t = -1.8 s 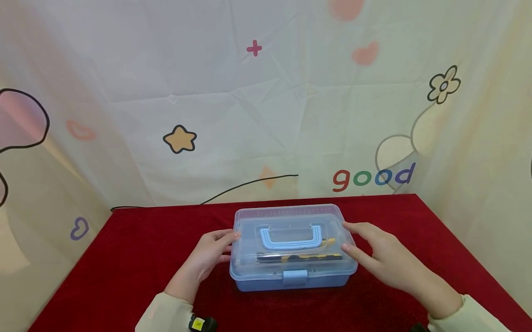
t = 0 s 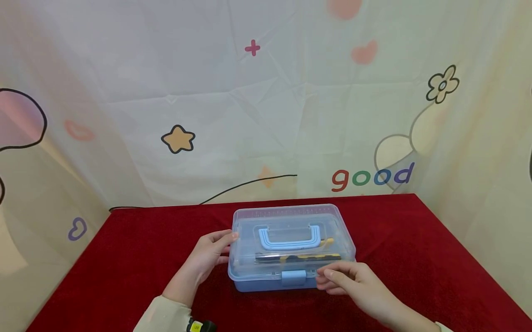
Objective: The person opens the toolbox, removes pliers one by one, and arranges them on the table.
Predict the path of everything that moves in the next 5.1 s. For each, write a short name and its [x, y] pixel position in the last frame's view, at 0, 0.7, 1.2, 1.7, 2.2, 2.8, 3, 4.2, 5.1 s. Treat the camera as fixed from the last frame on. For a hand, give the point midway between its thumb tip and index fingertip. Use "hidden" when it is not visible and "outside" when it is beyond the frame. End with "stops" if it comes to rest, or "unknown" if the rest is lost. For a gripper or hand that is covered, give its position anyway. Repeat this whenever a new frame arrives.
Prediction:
right hand: [320, 265] [311, 274] [305, 275] [302, 272] [300, 271] [301, 272] [302, 274] [303, 292] [304, 292]

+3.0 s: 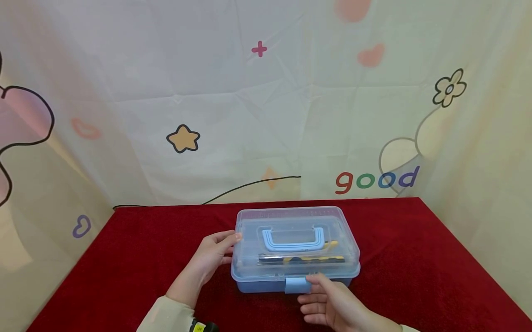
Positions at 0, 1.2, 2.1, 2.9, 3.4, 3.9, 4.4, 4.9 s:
right hand: [305, 276] [305, 294] [307, 294] [310, 287] [311, 284] [315, 282] [321, 278] [325, 270]

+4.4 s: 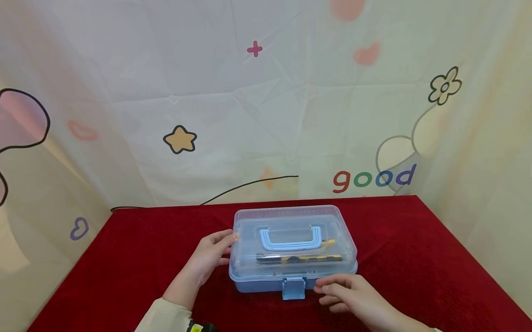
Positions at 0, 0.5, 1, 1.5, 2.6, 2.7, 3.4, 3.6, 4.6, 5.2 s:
left hand: [242, 227] [240, 226] [239, 226] [241, 228] [248, 238] [248, 239] [251, 240] [251, 239] [248, 231] [247, 228]
right hand: [319, 277] [323, 269] [331, 255] [341, 236] [337, 235] [337, 235] [337, 238] [337, 236] [336, 221] [339, 220]

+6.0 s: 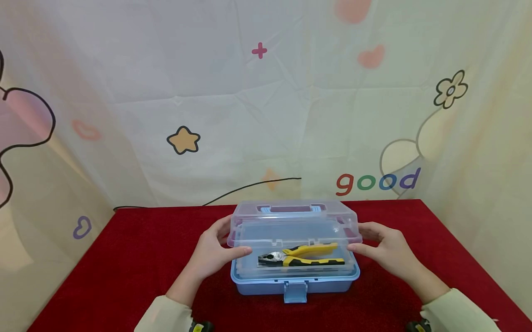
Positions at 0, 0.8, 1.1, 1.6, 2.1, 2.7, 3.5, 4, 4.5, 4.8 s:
blue toolbox with clear lid: [295, 249] [294, 249] [294, 247] [293, 244] [293, 241] [293, 239] stops
left hand: [248, 225] [242, 220] [243, 214] [243, 204] [241, 200] [239, 197] [239, 193] stops
right hand: [347, 231] [347, 221] [346, 216] [345, 204] [343, 195] [341, 184] [346, 185] [344, 191] [341, 190] [341, 186]

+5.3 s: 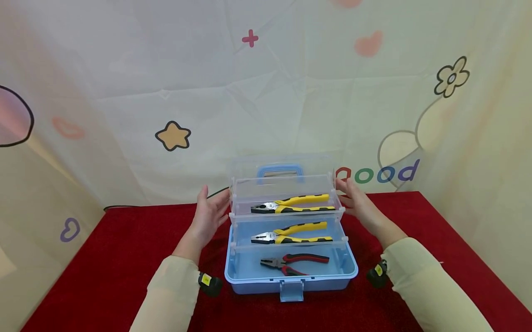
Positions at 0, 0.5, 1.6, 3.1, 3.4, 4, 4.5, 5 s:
left hand: [228, 184] [229, 185] [231, 195] [234, 209] [234, 212] [239, 224] [238, 230] [237, 232]
right hand: [337, 179] [335, 179] [330, 190] [332, 198] unknown

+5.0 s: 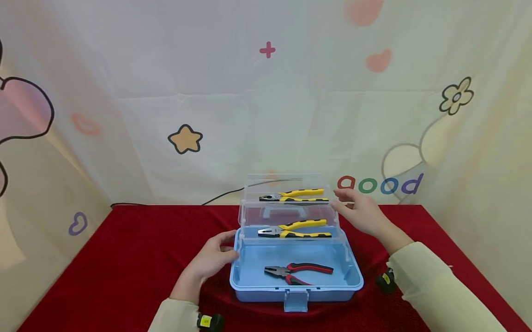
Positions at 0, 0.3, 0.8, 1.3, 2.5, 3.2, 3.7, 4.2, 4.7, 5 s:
yellow and black pliers: [292, 196] [292, 196] [292, 196] [292, 196] [280, 196] stops
right hand: [331, 196] [321, 190] [314, 187] [309, 194] [302, 189] [299, 195] [297, 199] [293, 202] stops

